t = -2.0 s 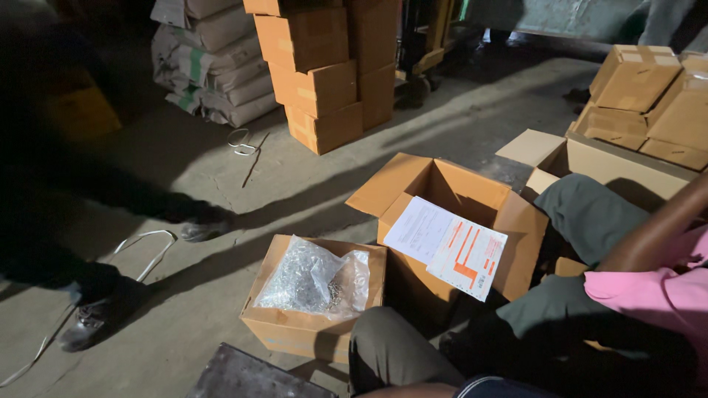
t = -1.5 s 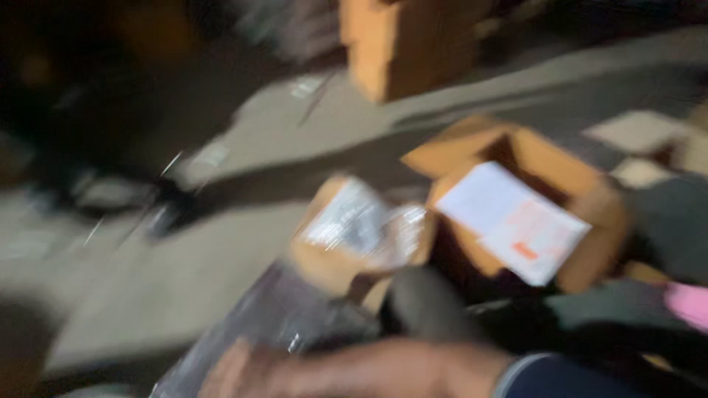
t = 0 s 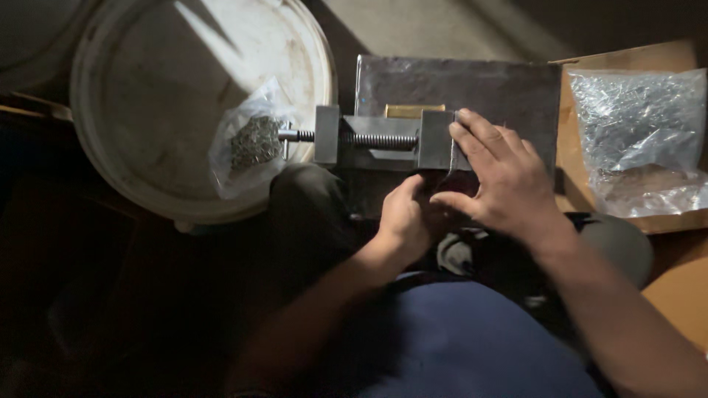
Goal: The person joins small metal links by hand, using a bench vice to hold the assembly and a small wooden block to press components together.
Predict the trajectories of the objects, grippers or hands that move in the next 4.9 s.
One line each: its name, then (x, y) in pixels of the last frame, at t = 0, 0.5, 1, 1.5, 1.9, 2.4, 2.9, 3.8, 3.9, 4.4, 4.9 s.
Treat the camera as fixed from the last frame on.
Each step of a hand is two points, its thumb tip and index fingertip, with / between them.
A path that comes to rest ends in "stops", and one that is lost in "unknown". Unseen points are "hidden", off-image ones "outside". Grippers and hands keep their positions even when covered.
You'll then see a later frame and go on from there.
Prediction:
bunch of small metal links: hidden (435, 190) (434, 190) (433, 189) (434, 191) (435, 195) (434, 206) (232, 179) (238, 172) hidden hidden
left hand: (421, 176)/(448, 172) (427, 176)/(455, 172) (427, 175)/(454, 170) (426, 174)/(455, 172) (426, 177)/(455, 175) (435, 174)/(458, 176) (436, 183)/(451, 186) (224, 159)/(244, 163) (227, 141)/(247, 148) (243, 109)/(249, 117) (248, 143)/(246, 135)
right hand: (435, 202)/(456, 126) (447, 196)/(469, 120) (455, 141)/(456, 125) (464, 150)/(452, 133) (469, 190)/(451, 168) (494, 202)/(493, 189) (497, 207)/(495, 195) (489, 194)/(497, 190) (488, 192)/(496, 188) (484, 195)/(492, 191) (484, 205)/(485, 201)

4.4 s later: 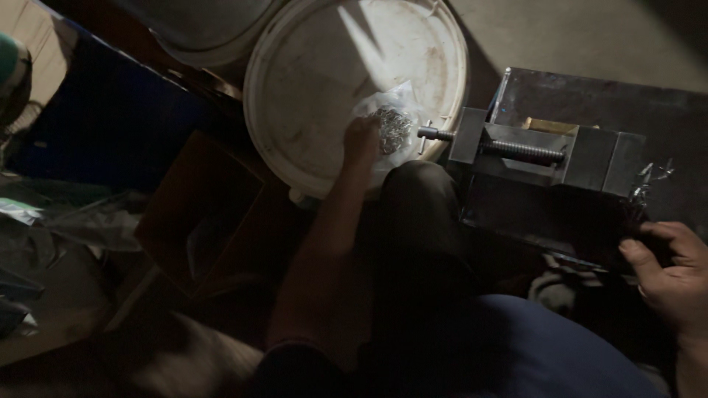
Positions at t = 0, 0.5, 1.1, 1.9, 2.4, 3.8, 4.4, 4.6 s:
left hand: (384, 105)/(384, 113) (382, 135)/(380, 128) (423, 126)/(424, 111) (412, 142)/(410, 135) (420, 148)/(421, 130) (406, 144)/(415, 129) (414, 146)/(417, 127) (411, 144)/(412, 127)
right hand: (621, 237)/(632, 235) (626, 246)/(627, 242) (638, 249)/(643, 243) (625, 252)/(632, 245) (622, 252)/(628, 246) (618, 256)/(625, 248) outside outside

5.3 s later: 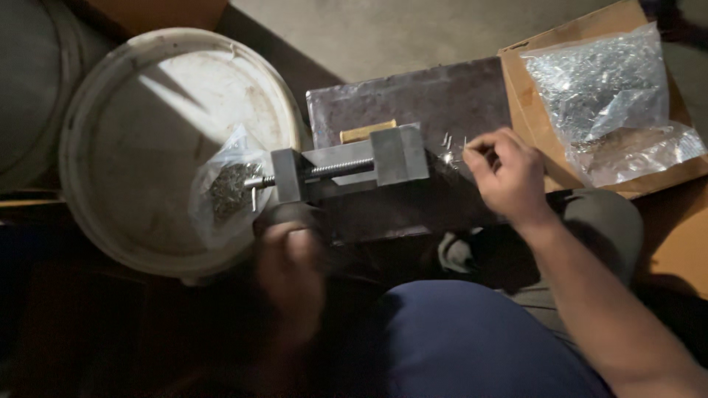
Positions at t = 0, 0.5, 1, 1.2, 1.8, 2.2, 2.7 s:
small metal link: hidden (445, 193) (440, 200) (438, 200) (445, 176) (410, 134) (395, 132)
left hand: (310, 235)/(303, 228) (436, 195)/(445, 206) (433, 204)/(441, 203) (432, 200)/(444, 201) (424, 199)/(431, 198) stops
right hand: (465, 152)/(471, 149) (446, 200)/(450, 195) (441, 200)/(448, 195) (437, 201)/(447, 196) (453, 172)/(458, 168) (419, 140)/(422, 130) (406, 139)/(400, 130)

